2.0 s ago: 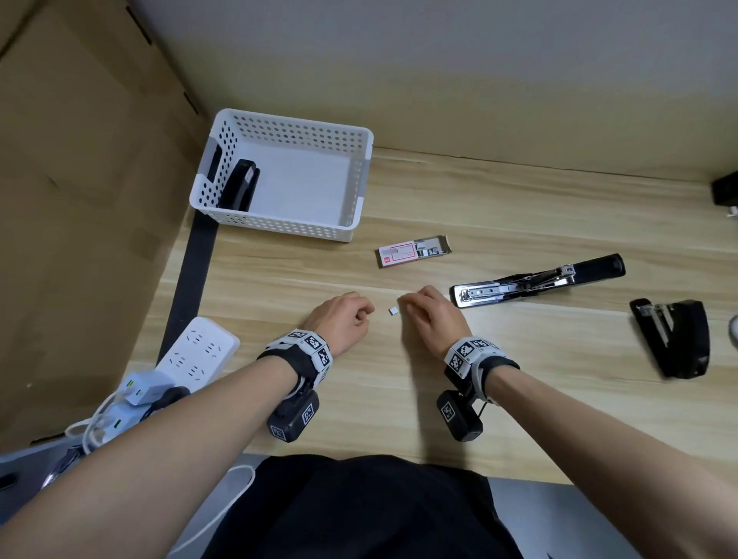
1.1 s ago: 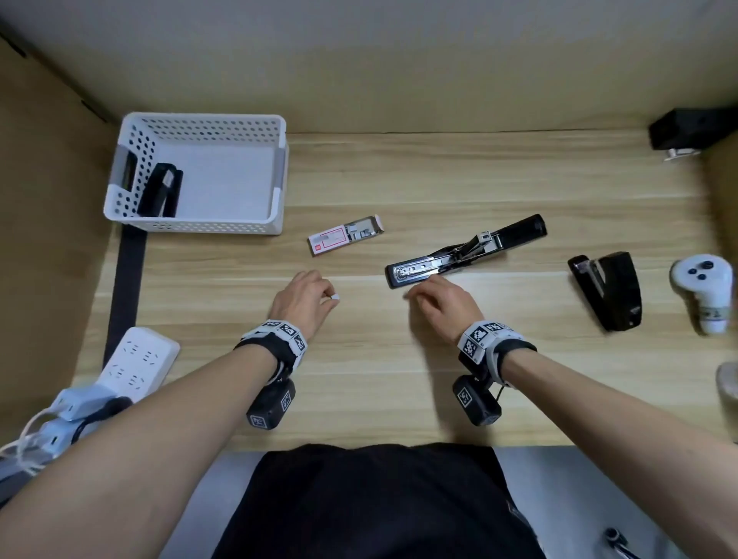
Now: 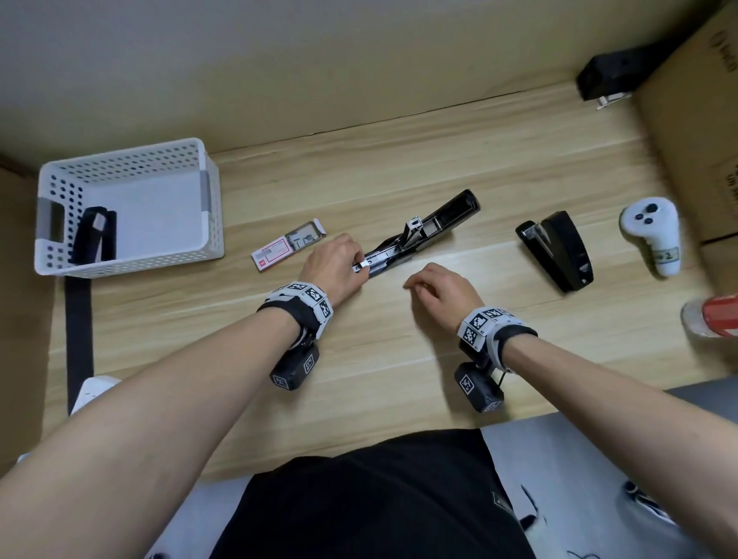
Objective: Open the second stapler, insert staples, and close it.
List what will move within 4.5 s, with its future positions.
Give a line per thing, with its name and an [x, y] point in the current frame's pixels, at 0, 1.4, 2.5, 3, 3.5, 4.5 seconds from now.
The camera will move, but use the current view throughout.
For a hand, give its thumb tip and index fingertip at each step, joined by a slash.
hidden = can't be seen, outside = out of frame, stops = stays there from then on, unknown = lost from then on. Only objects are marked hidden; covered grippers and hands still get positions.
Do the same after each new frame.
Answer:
pink and white staple box sleeve: [272, 254] [272, 254] [272, 254] [276, 257] [233, 316] [223, 328]
inner staple box tray: [306, 235] [306, 235] [306, 235] [300, 238] [271, 302] [255, 316]
left hand: [364, 267]/[358, 266] [361, 272]/[359, 265] [348, 273]/[343, 269] [266, 274]/[263, 258] [217, 329]/[225, 305] [205, 340]/[213, 322]
right hand: [418, 286]/[406, 289] [405, 282]/[393, 282] [372, 287]/[359, 277] [308, 266]/[296, 252] [264, 316]/[257, 293] [243, 325]/[247, 318]

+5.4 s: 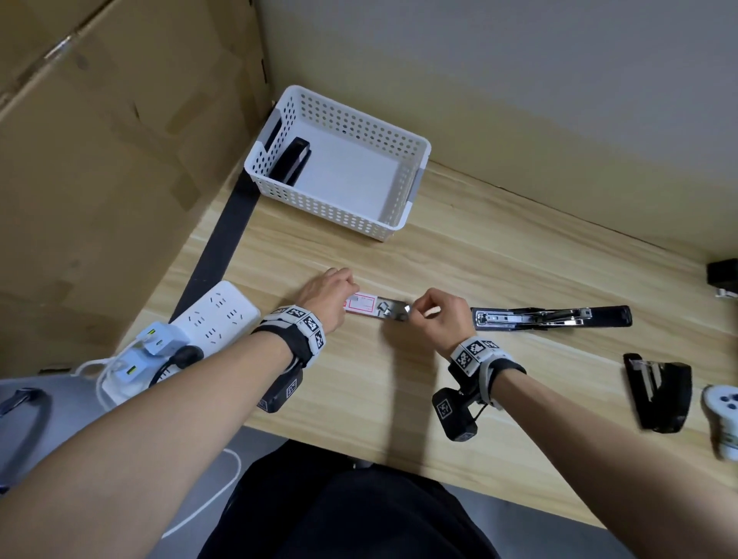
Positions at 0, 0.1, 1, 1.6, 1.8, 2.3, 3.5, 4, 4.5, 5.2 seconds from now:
short staple strip: [408, 309] [418, 319] [429, 344] [434, 344] [436, 344] [441, 344] [437, 333] [492, 316] [501, 317] hidden
left hand: [341, 305]/[358, 294] [338, 306]/[357, 295] [430, 349]/[431, 339] [441, 341]/[436, 346] [441, 341]/[436, 346] [425, 344]/[425, 339] [437, 336]/[436, 328] [496, 316]/[489, 312] [504, 317]/[495, 315] [478, 329]/[475, 320]
right hand: [414, 313]/[418, 316] [423, 323]/[431, 328] [477, 394]/[468, 393] [474, 380]/[465, 379] [467, 366]/[459, 366] [443, 360]/[446, 349] [472, 358]/[465, 351] [505, 361]/[495, 352] [515, 369]/[505, 364] [484, 366]/[475, 350]

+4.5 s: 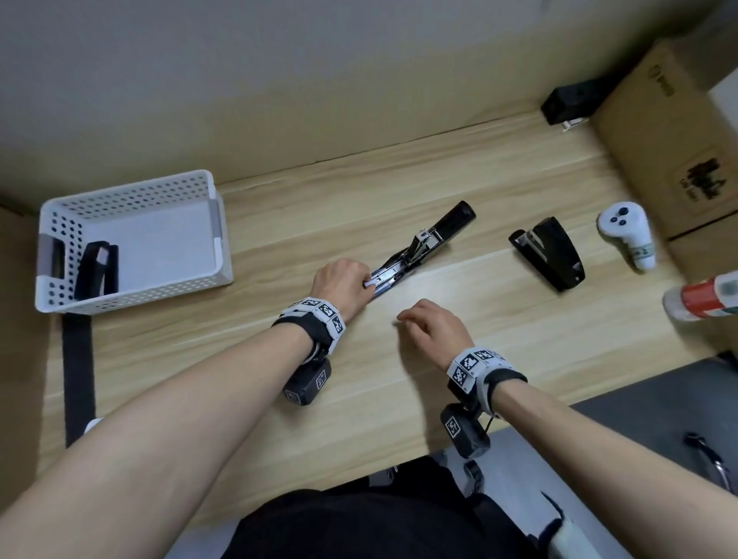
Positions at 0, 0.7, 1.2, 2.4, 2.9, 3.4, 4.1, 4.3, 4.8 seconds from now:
black and gray stapler: [417, 250] [403, 266] [387, 281] [387, 281] [387, 281] [387, 281] [394, 273] stops
pink and white staple box sleeve: [233, 357] [233, 357] [233, 357] [250, 352] [234, 359] stops
short staple strip: hidden hidden hidden [299, 336] [323, 369] [328, 363] [342, 310] [343, 316] [343, 318]
left hand: [369, 281]/[365, 283] [355, 306]/[350, 300] [298, 327]/[303, 307] [241, 368]/[248, 341] [306, 381]/[308, 363] [331, 362]/[327, 359] [346, 309]/[341, 307] [349, 314]/[344, 310] [349, 314]/[345, 313]
right hand: [407, 322]/[398, 321] [372, 340]/[359, 330] [349, 353]/[337, 350] [301, 336]/[298, 336] [324, 365]/[326, 362] [345, 351]/[344, 356] [363, 326]/[365, 330] stops

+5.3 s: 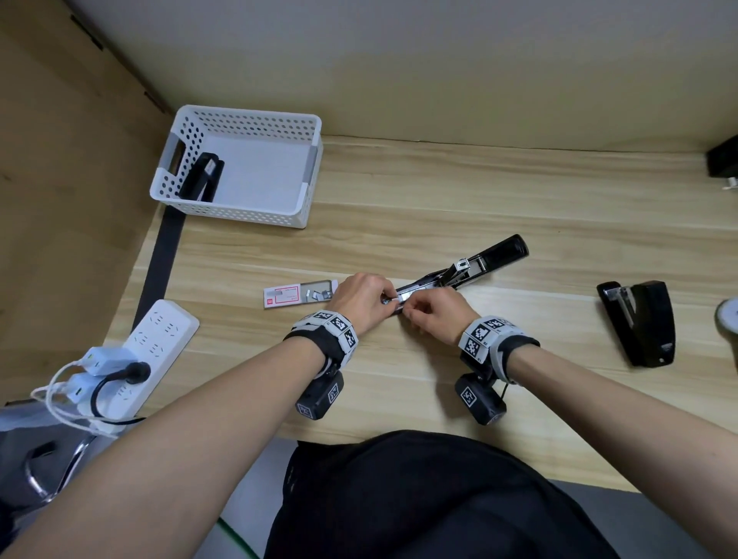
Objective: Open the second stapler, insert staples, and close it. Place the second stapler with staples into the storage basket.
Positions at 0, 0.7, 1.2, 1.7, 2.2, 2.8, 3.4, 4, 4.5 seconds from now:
black and gray stapler: [454, 273] [456, 272] [451, 274] [452, 274] [452, 273] [442, 281] [382, 326] [363, 317] [393, 324]
left hand: [397, 300]/[395, 300] [397, 308]/[396, 305] [384, 311]/[386, 308] [388, 309]/[385, 305] [389, 309]/[385, 305] [385, 316]/[379, 314] [299, 340]/[316, 322] [297, 335]/[310, 316] [366, 328]/[370, 313]
right hand: [407, 311]/[410, 317] [393, 296]/[405, 311] [392, 302]/[400, 314] [394, 301]/[399, 311] [392, 300]/[399, 308] [463, 311]/[474, 316] [402, 332]/[376, 299] [368, 334]/[375, 309] [422, 350]/[429, 311]

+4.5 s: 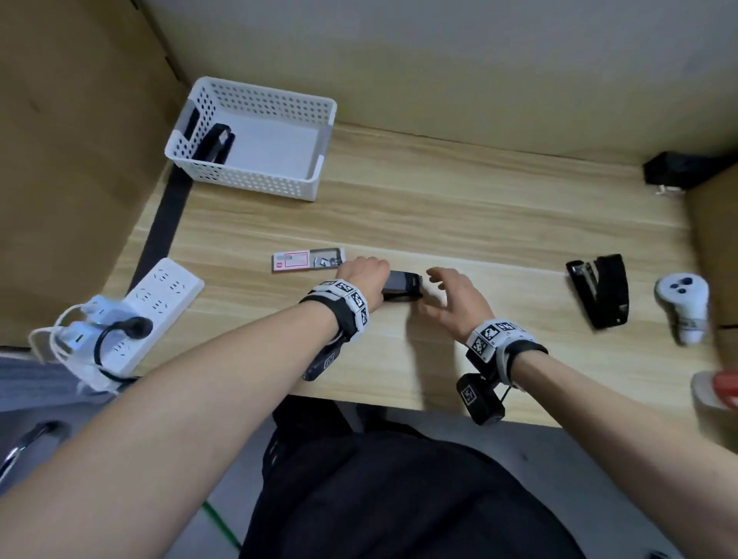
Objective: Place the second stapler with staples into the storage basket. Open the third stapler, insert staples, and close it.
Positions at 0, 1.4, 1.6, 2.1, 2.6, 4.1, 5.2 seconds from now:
black and gray stapler: [398, 286] [246, 131] [248, 134] [240, 147] stops
glossy black stapler: [600, 290] [600, 290] [600, 290] [600, 290] [579, 278] [362, 246] [419, 251]
left hand: [375, 288]/[377, 276] [240, 145]/[227, 120] [242, 153]/[229, 126] [324, 138]/[320, 117] [464, 255]/[471, 235] [323, 250]/[330, 234] [405, 237]/[406, 235]
right hand: [425, 309]/[431, 274] [336, 172]/[330, 163] [337, 177]/[331, 169] [450, 211]/[448, 200] [581, 288]/[608, 277] [348, 243]/[347, 227] [464, 242]/[459, 243]

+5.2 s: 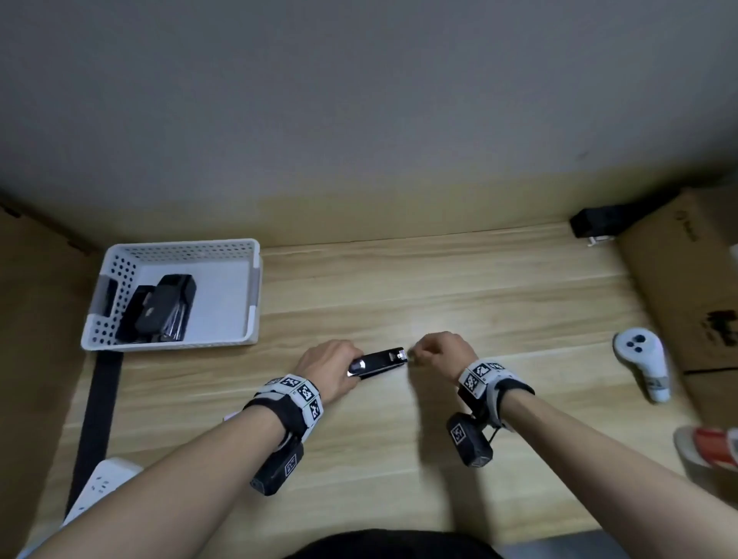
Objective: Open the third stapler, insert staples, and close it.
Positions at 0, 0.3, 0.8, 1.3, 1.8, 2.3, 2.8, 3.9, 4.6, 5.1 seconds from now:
glossy black stapler: [377, 362] [374, 363] [377, 361] [371, 365] [369, 365] [362, 364] [358, 361] [371, 358] stops
pink and white staple box sleeve: [231, 415] [231, 415] [231, 415] [231, 415] [231, 415] [231, 415] [231, 415] [231, 415] [249, 438] [268, 431]
inner staple box tray: [279, 406] [279, 406] [279, 406] [279, 406] [279, 406] [279, 406] [279, 406] [279, 406] [296, 425] [291, 427]
left hand: [356, 374]/[355, 370] [351, 372]/[356, 369] [346, 375]/[353, 370] [334, 370]/[348, 365] [334, 370]/[347, 361] [326, 376]/[340, 346] [323, 367]/[324, 359] [248, 408]/[249, 389] [239, 448]/[250, 424] [271, 439]/[279, 405]
right hand: [417, 356]/[413, 357] [397, 355]/[410, 358] [396, 356]/[411, 354] [388, 368]/[405, 374] [389, 367]/[400, 371] [380, 367]/[387, 359] [354, 374]/[346, 356] [310, 395]/[295, 378] [309, 435]/[302, 417] [297, 428]/[303, 415]

